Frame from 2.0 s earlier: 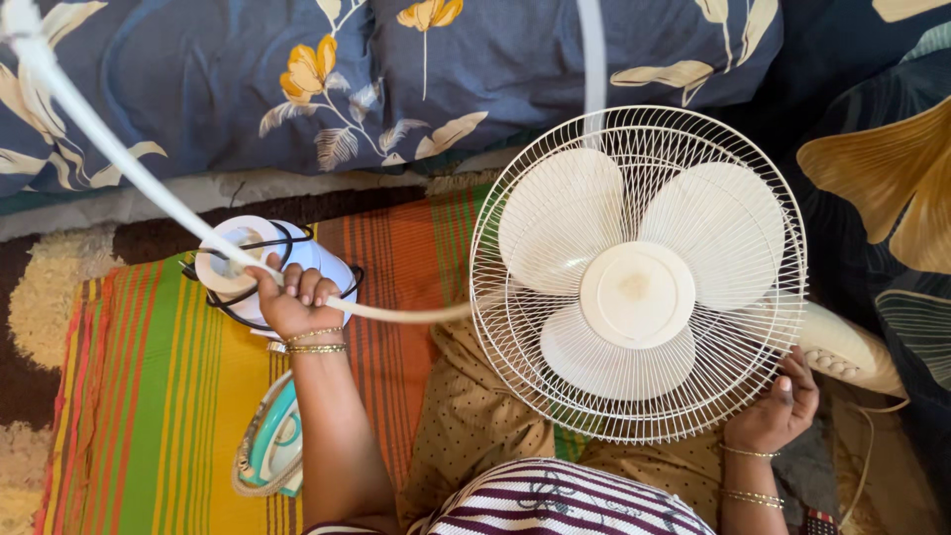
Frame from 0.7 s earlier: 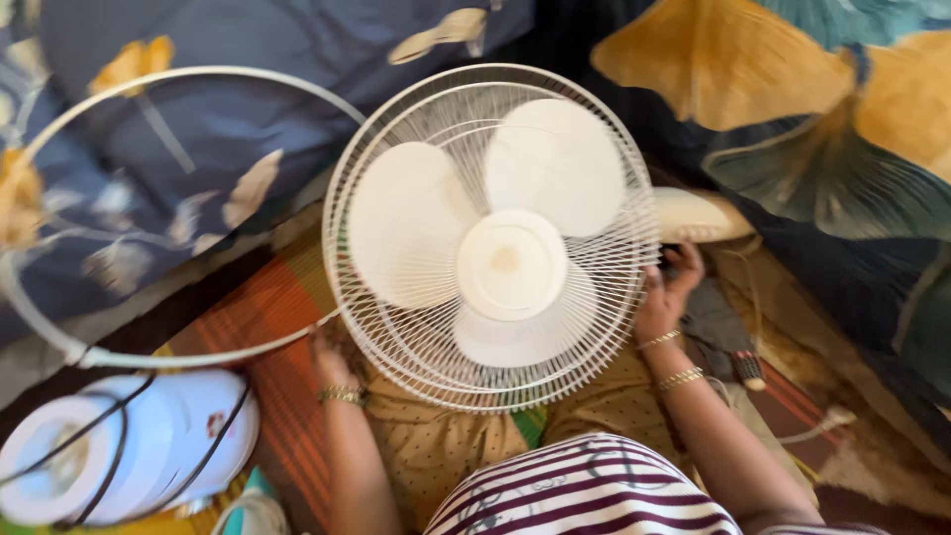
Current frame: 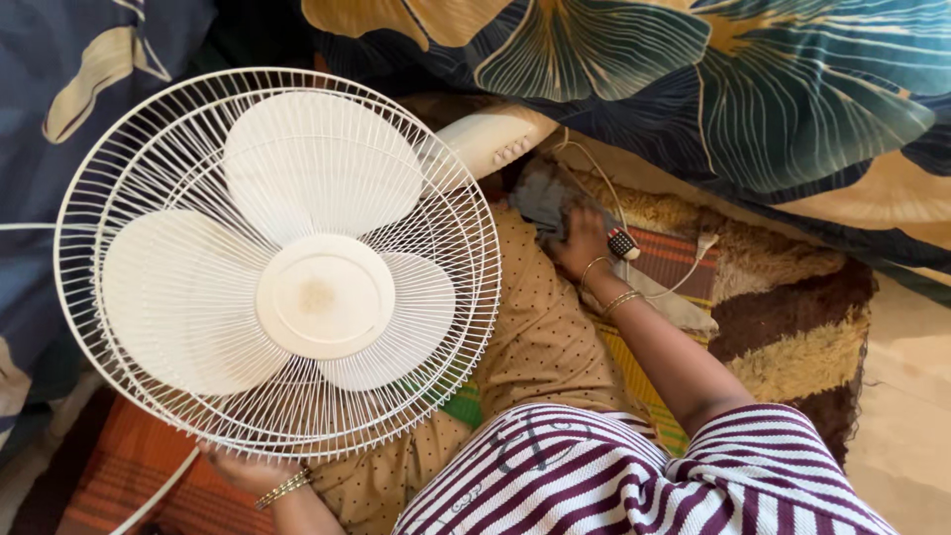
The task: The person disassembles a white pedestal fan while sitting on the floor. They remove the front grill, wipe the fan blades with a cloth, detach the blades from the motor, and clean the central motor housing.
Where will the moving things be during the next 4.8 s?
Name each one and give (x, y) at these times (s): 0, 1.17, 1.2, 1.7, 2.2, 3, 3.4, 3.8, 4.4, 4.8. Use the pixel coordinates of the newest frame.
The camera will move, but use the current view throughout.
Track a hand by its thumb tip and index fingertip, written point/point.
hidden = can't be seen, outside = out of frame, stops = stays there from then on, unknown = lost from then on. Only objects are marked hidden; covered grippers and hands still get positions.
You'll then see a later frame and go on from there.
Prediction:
white wire front grill: (319, 294) (320, 281) (322, 279) (354, 260) (370, 237) (385, 230) (390, 216) (384, 235) (376, 263) (359, 279)
white fan body with rear grill: (319, 267) (326, 267) (326, 267) (356, 260) (368, 237) (377, 231) (375, 219) (366, 230) (361, 258) (351, 272)
white three-blade propeller: (297, 267) (308, 262) (310, 262) (345, 253) (358, 229) (366, 227) (365, 212) (362, 226) (351, 252) (341, 269)
gray cleaning cloth: (547, 201) (547, 253) (546, 256) (540, 387) (495, 341) (486, 331) (487, 326) (484, 333) (488, 344) (520, 345)
left hand: (203, 455)/(213, 422) (233, 453)/(240, 417) (235, 455)/(241, 417) (251, 452)/(249, 420) (284, 437)/(286, 410) (322, 341)/(312, 332) (230, 358)/(230, 362) (181, 334)/(204, 316) (181, 366)/(190, 347) (267, 386)/(247, 367)
right hand: (547, 236)/(569, 203) (540, 271)/(537, 266) (539, 277)/(535, 270) (556, 409)/(545, 400) (515, 279)/(486, 280) (498, 265)/(477, 254) (497, 254)/(474, 252) (495, 268)/(472, 258) (506, 280)/(473, 280) (550, 300)/(527, 306)

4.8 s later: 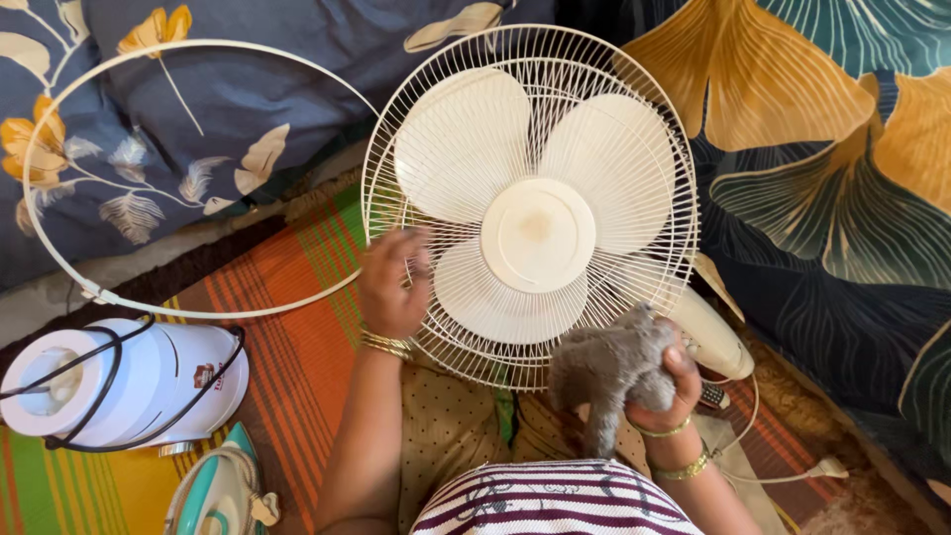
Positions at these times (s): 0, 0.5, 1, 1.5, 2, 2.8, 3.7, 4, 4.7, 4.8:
white wire front grill: (536, 232) (531, 232) (520, 233) (523, 242) (503, 236) (524, 268) (531, 281) (534, 276) (548, 283) (549, 284)
white fan body with rear grill: (535, 223) (531, 220) (523, 219) (526, 228) (505, 224) (519, 257) (519, 276) (521, 282) (524, 266) (524, 266)
white three-blade propeller: (530, 215) (528, 211) (518, 211) (522, 221) (501, 217) (517, 254) (518, 273) (520, 274) (530, 262) (530, 262)
gray cleaning cloth: (612, 372) (572, 361) (573, 372) (613, 365) (651, 348) (661, 366) (685, 390) (685, 385) (695, 389) (699, 385)
left hand: (424, 254)/(424, 231) (570, 355)/(561, 320) (566, 363)/(552, 331) (522, 290)/(518, 274) (336, 247)/(356, 237) (352, 323)/(377, 303) (332, 310)/(350, 311) (353, 279)/(346, 254) (579, 155)/(546, 106) (578, 155)/(545, 108)
right hand: (673, 351)/(647, 343) (617, 362)/(598, 316) (616, 371)/(609, 363) (705, 316)/(663, 293) (703, 278)/(700, 259) (677, 276)/(673, 259) (696, 309)/(708, 301) (696, 301)/(714, 294) (710, 319)/(725, 316) (714, 318)/(728, 315)

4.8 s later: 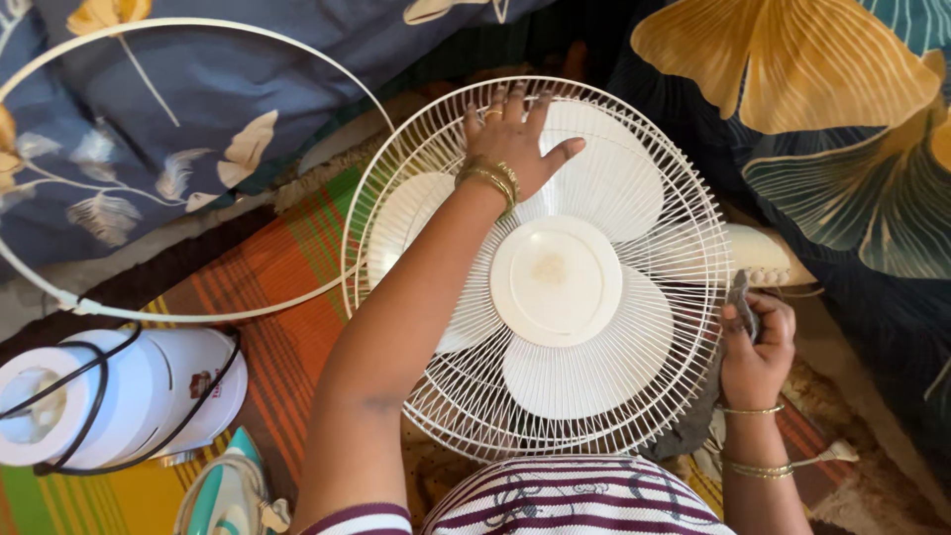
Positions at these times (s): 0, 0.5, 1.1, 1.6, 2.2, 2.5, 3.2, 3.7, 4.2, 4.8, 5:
white wire front grill: (554, 279) (556, 285) (533, 276) (528, 285) (512, 269) (523, 302) (562, 285) (558, 295) (561, 300) (552, 303) (553, 302)
gray cleaning cloth: (713, 379) (727, 274) (746, 289) (760, 297) (712, 283) (740, 314) (698, 305) (691, 304) (702, 307) (679, 176) (670, 168)
left hand: (581, 141)/(544, 91) (580, 150)/(540, 97) (469, 150)/(440, 149) (464, 143)/(424, 125) (444, 132)/(394, 124) (451, 155)/(397, 143) (528, 149)/(486, 115) (496, 86)/(454, 85) (494, 95)/(459, 112) (500, 106)/(451, 119) (503, 110)/(451, 117)
right hand: (728, 309)/(743, 305) (736, 215)/(746, 206) (726, 287)/(737, 273) (745, 289)/(752, 282) (706, 265)/(714, 262) (756, 286)/(762, 284) (678, 294)/(694, 288) (676, 297)/(691, 288) (689, 301)/(705, 289) (651, 175)/(641, 146) (660, 163)/(656, 141)

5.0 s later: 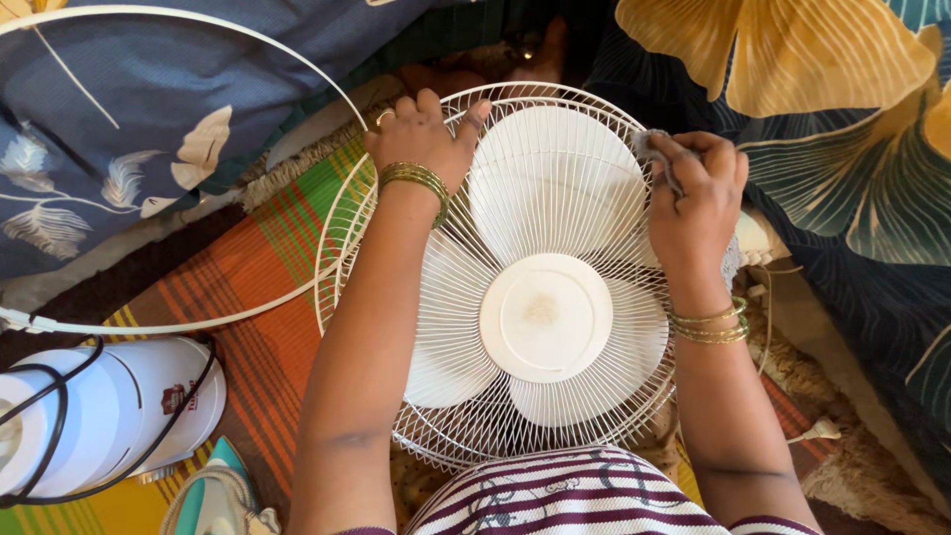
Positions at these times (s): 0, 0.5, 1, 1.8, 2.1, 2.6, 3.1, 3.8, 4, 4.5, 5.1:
white wire front grill: (544, 315) (542, 311) (540, 308) (540, 309) (539, 309) (541, 305) (531, 297) (500, 301) (519, 272) (568, 206) outside
gray cleaning cloth: (669, 171) (683, 198) (712, 238) (703, 263) (700, 275) (694, 335) (731, 388) (842, 367) (943, 321) outside (874, 24)
left hand: (484, 105)/(426, 110) (478, 105)/(425, 107) (479, 101)/(425, 107) (477, 99)/(422, 104) (475, 98)/(421, 103) (472, 97)/(418, 103) (463, 103)/(415, 96) (312, 58)/(388, 98) (324, 93)/(371, 109) (113, 157)/(231, 85) outside
right hand: (658, 165)/(654, 140) (633, 146)/(643, 121) (625, 169)/(633, 146) (605, 210)/(613, 191) (598, 224)/(606, 205) (692, 300)/(691, 284) (730, 340)/(714, 322) (852, 345)/(815, 327) (922, 320)/(885, 311) outside outside

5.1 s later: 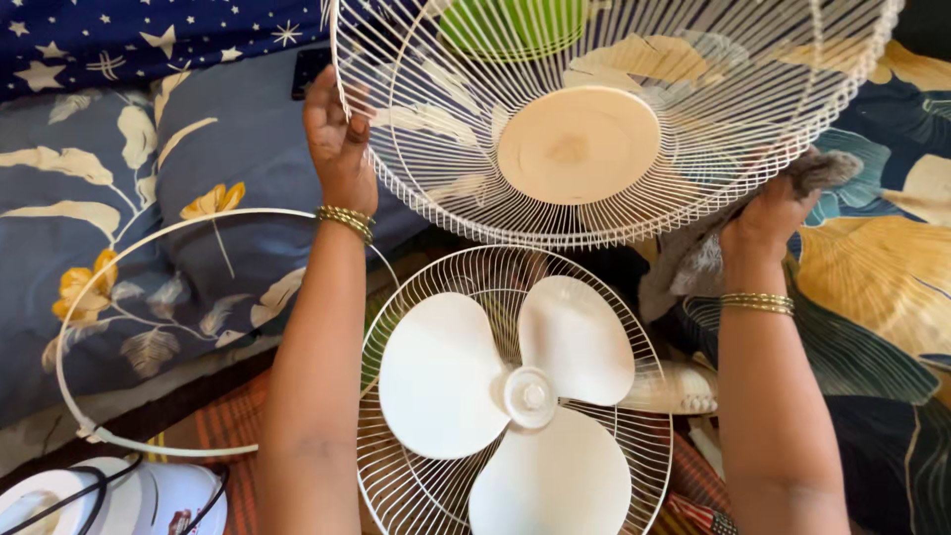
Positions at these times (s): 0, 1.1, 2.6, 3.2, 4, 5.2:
white wire front grill: (580, 140) (527, 209) (522, 248) (500, 282) stops
white three-blade propeller: (528, 397) (528, 397) (528, 397) (528, 397) (528, 397) (526, 418)
gray cleaning cloth: (736, 230) (671, 259) (665, 268) (683, 324) outside (339, 526)
round white blade nut: (530, 397) (530, 397) (530, 397) (530, 397) (530, 397) (525, 415)
left hand: (365, 118)/(334, 73) (403, 195)/(390, 176) (403, 241)/(387, 221) (410, 252)/(411, 237) outside (491, 453)/(500, 411)
right hand: (780, 154)/(802, 141) (658, 254)/(654, 240) (653, 268)/(648, 271) (655, 317)/(653, 309) (551, 428)/(553, 409) (513, 424)/(538, 424)

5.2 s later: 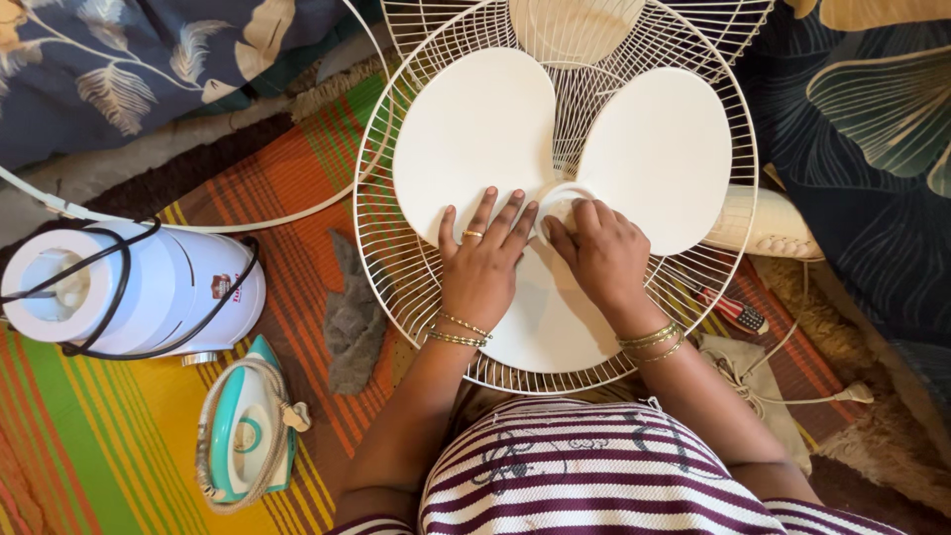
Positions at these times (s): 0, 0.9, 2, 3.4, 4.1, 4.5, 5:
left hand: (519, 251)/(534, 206) (532, 262)/(532, 239) (519, 271)/(527, 240) (505, 271)/(534, 245) (490, 224)/(531, 225) (506, 267)/(538, 243) (515, 268)/(536, 241)
right hand: (547, 222)/(578, 222) (546, 212)/(585, 210) (546, 213)/(588, 225) (544, 237)/(584, 217) (548, 222)/(595, 213) (557, 228)/(592, 220) (563, 229)/(587, 230)

